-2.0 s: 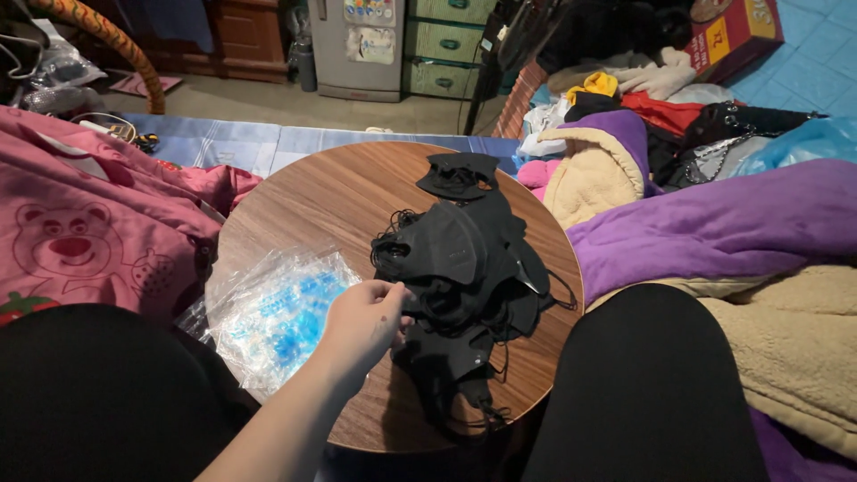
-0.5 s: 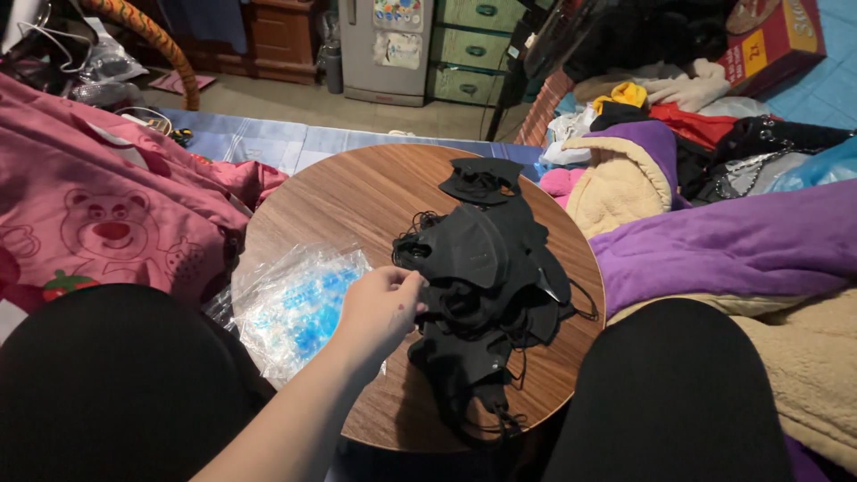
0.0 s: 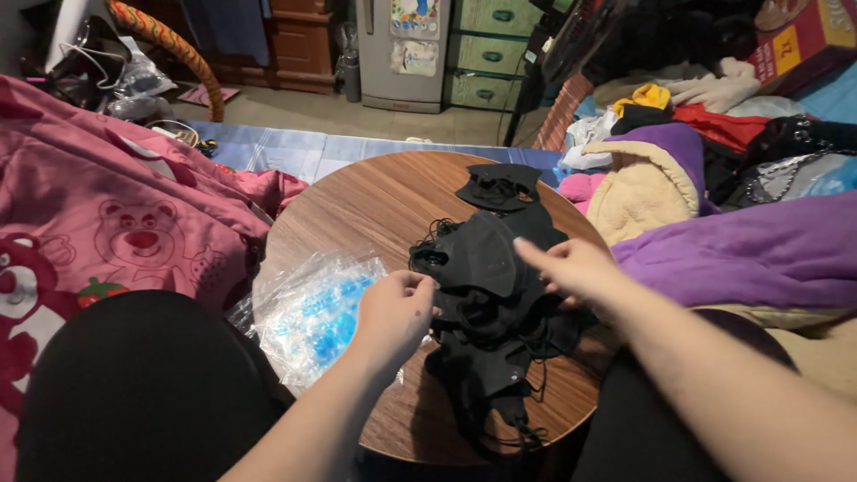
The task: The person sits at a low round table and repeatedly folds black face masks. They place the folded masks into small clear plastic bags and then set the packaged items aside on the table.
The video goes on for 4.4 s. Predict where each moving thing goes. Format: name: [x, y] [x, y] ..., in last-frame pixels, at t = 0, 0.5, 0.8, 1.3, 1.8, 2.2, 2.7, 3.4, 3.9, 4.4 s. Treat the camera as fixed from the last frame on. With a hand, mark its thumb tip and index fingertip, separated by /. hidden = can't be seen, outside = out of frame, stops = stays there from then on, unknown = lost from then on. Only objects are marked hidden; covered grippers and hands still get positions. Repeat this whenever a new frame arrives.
black face mask: [482, 253] [507, 248] [507, 253] [469, 296] [407, 257] [394, 263] [413, 260] [442, 285] [455, 293] [455, 296]
black face mask: hidden hidden hidden hidden [494, 256] [557, 179] [471, 269] [467, 289] hidden hidden
left hand: [430, 282]/[427, 288] [432, 283]/[431, 292] [398, 250]/[415, 278] [461, 278]/[468, 307] [424, 238]/[429, 250] [396, 239]/[405, 264] [445, 254]/[450, 280] [471, 261]/[477, 285] [477, 262]/[484, 288] [475, 274]/[479, 296]
right hand: [517, 244]/[551, 257] [540, 252]/[564, 244] [528, 218]/[530, 204] [484, 246]/[485, 238] [514, 274]/[539, 267] [580, 191]/[592, 194] [491, 242]/[500, 226] [467, 253]/[468, 234] [466, 257]/[465, 239] [476, 261]/[473, 243]

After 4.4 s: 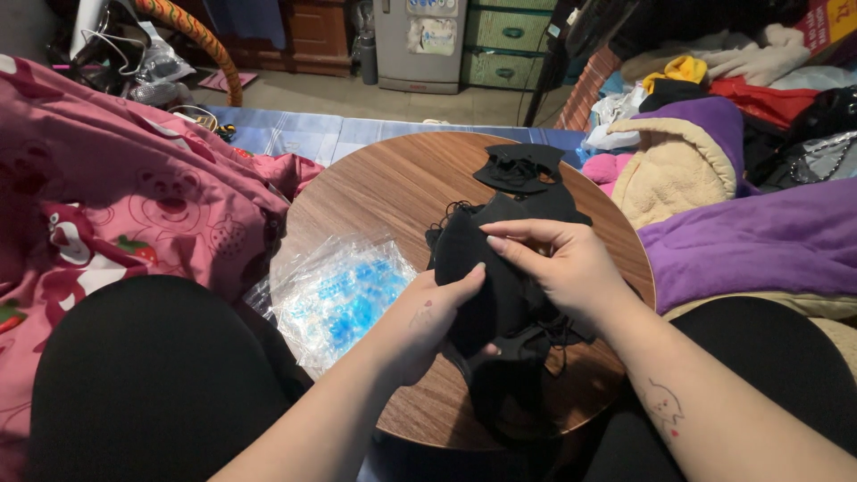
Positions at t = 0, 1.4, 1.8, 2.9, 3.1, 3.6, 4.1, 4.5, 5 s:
black face mask: [473, 281] [433, 241] [430, 239] [470, 268] [469, 278] [420, 243] [425, 248] [428, 255] [446, 250]
black face mask: hidden hidden hidden hidden hidden [509, 229] [511, 235] [567, 195] [498, 271]
left hand: [494, 259]/[498, 281] [469, 231]/[466, 257] [474, 225]/[471, 247] [484, 285]/[487, 300] [494, 285]/[488, 311] [401, 211]/[431, 253] [404, 219]/[426, 256] [415, 225]/[435, 264] [472, 222]/[477, 270]
right hand: [495, 245]/[493, 226] [516, 211]/[530, 194] [515, 211]/[521, 196] [484, 242]/[478, 209] [471, 249]/[460, 222] [506, 243]/[508, 233] [524, 271]/[555, 260] [603, 176]/[606, 184] [498, 232]/[496, 206]

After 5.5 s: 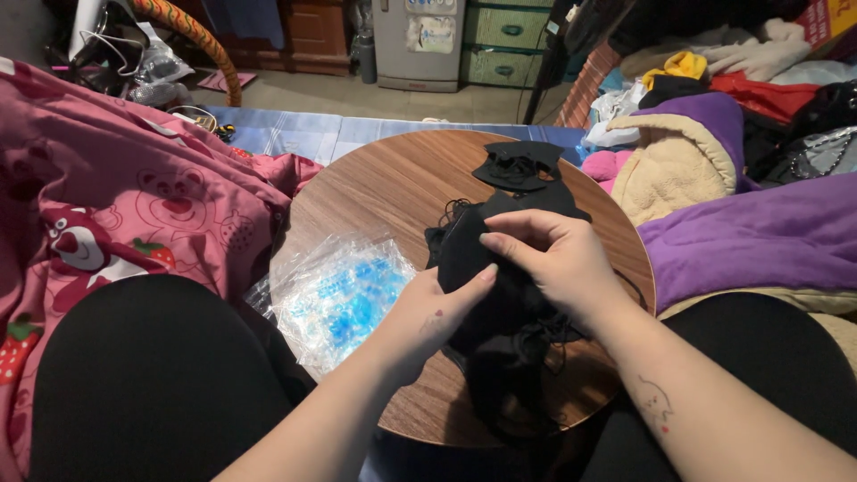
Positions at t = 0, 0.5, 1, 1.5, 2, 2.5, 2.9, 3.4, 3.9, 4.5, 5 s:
black face mask: [471, 265] [470, 261] [475, 267] [475, 268] [412, 247] [418, 247] [445, 239] [429, 239] [465, 259] [469, 257] [479, 270]
black face mask: hidden hidden hidden hidden [508, 232] [530, 220] [519, 249] [482, 239] hidden hidden hidden
left hand: [517, 257]/[496, 279] [491, 273]/[486, 286] [499, 290]/[487, 289] [481, 276]/[478, 286] [403, 221]/[410, 249] [414, 225]/[417, 253] [471, 232]/[477, 266] [476, 227]/[477, 252] [490, 240]/[481, 256] [478, 286]/[477, 279] [484, 302]/[483, 292]
right hand: [483, 240]/[485, 221] [485, 238]/[488, 217] [455, 258]/[464, 212] [457, 252]/[463, 213] [521, 268]/[558, 255] [575, 197]/[591, 202] [540, 195]/[551, 191] [512, 213]/[517, 197] [495, 230]/[493, 213] [483, 233]/[486, 207] [459, 261]/[470, 215]

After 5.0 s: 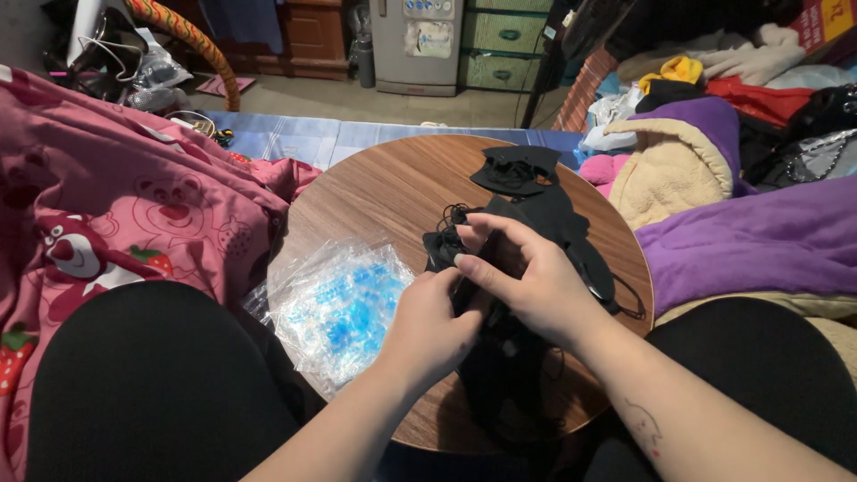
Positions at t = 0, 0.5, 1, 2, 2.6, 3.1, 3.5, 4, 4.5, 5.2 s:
black face mask: [475, 274] [476, 280] [429, 256] [449, 266] [470, 277] [468, 283] [451, 269] [431, 261] [430, 262] [449, 264]
black face mask: hidden hidden [514, 239] [492, 277] hidden hidden hidden hidden hidden hidden
black face mask: hidden hidden hidden hidden hidden hidden [508, 215] [513, 233] [528, 223] [492, 275]
left hand: [481, 306]/[480, 296] [468, 299]/[472, 294] [421, 238]/[431, 270] [488, 234]/[484, 270] [499, 261]/[493, 283] [503, 288]/[491, 307] [447, 247]/[461, 294] [415, 224]/[442, 270] [415, 223]/[441, 269] [487, 237]/[483, 274]
right hand: [456, 265]/[467, 219] [464, 249]/[468, 219] [520, 269]/[553, 258] [489, 240]/[488, 213] [483, 246]/[485, 228] [463, 252]/[456, 231] [488, 254]/[485, 229] [519, 267]/[554, 253] [565, 210]/[579, 202] [488, 234]/[493, 192]

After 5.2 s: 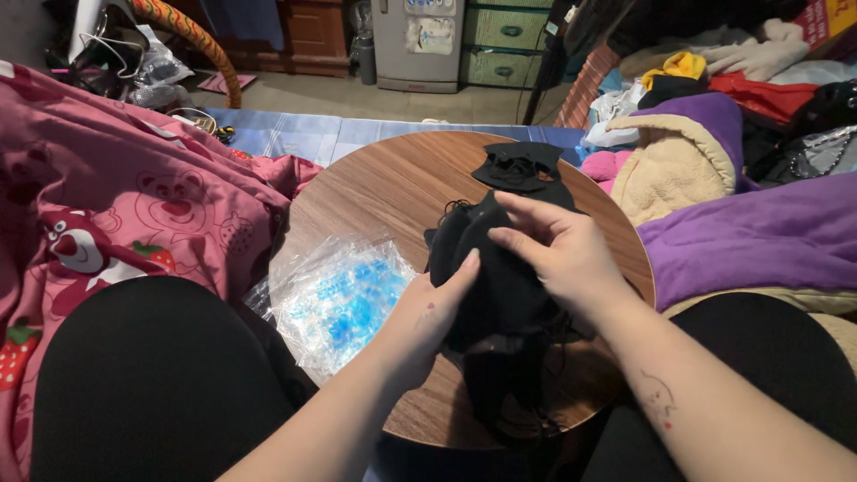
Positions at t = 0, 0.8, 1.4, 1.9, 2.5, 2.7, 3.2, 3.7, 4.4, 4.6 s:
black face mask: [453, 261] [470, 267] [465, 267] [424, 250] [434, 257] [434, 255] [437, 258] [454, 262] [474, 274] [468, 264]
black face mask: hidden hidden hidden [503, 230] [511, 230] [516, 221] [547, 228] [492, 280] hidden hidden
left hand: [491, 234]/[486, 271] [505, 270]/[497, 292] [487, 268]/[481, 302] [422, 226]/[437, 265] [423, 228]/[434, 267] [427, 228]/[439, 269] [434, 234]/[439, 272] [488, 229]/[488, 272] [505, 263]/[495, 284] [494, 276]/[486, 288]
right hand: [492, 231]/[496, 189] [478, 243]/[488, 209] [473, 254]/[467, 211] [522, 239]/[543, 230] [522, 259]/[545, 248] [538, 241]/[556, 232] [585, 179]/[593, 182] [485, 232]/[485, 213] [486, 236]/[489, 223] [482, 231]/[487, 208]

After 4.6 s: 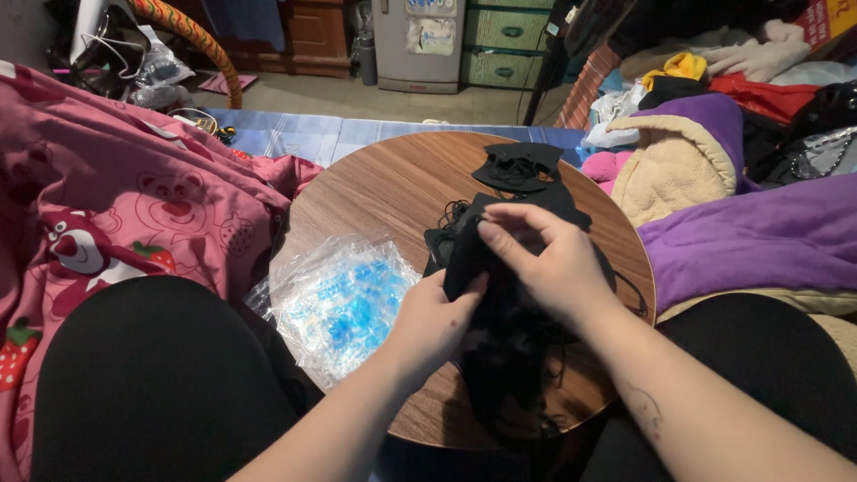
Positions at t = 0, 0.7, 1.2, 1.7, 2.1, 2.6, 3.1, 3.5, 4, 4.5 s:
black face mask: [467, 265] [469, 263] [431, 246] [425, 248] [429, 252] [425, 252] [449, 262] [474, 271] [471, 271] [465, 277]
black face mask: hidden hidden hidden [508, 229] [508, 216] [553, 204] [496, 275] hidden hidden hidden
left hand: [494, 277]/[485, 289] [475, 292]/[466, 287] [435, 224]/[440, 258] [420, 228]/[427, 261] [423, 233]/[431, 265] [423, 231]/[429, 263] [478, 226]/[489, 274] [509, 249]/[501, 272] [509, 264]/[493, 282] [493, 280]/[481, 303]
right hand: [482, 232]/[487, 209] [448, 266]/[461, 202] [489, 243]/[493, 223] [518, 248]/[552, 237] [529, 235]/[544, 225] [588, 169]/[592, 166] [496, 231]/[494, 211] [488, 232]/[488, 217] [486, 234]/[490, 219] [466, 253]/[453, 238]

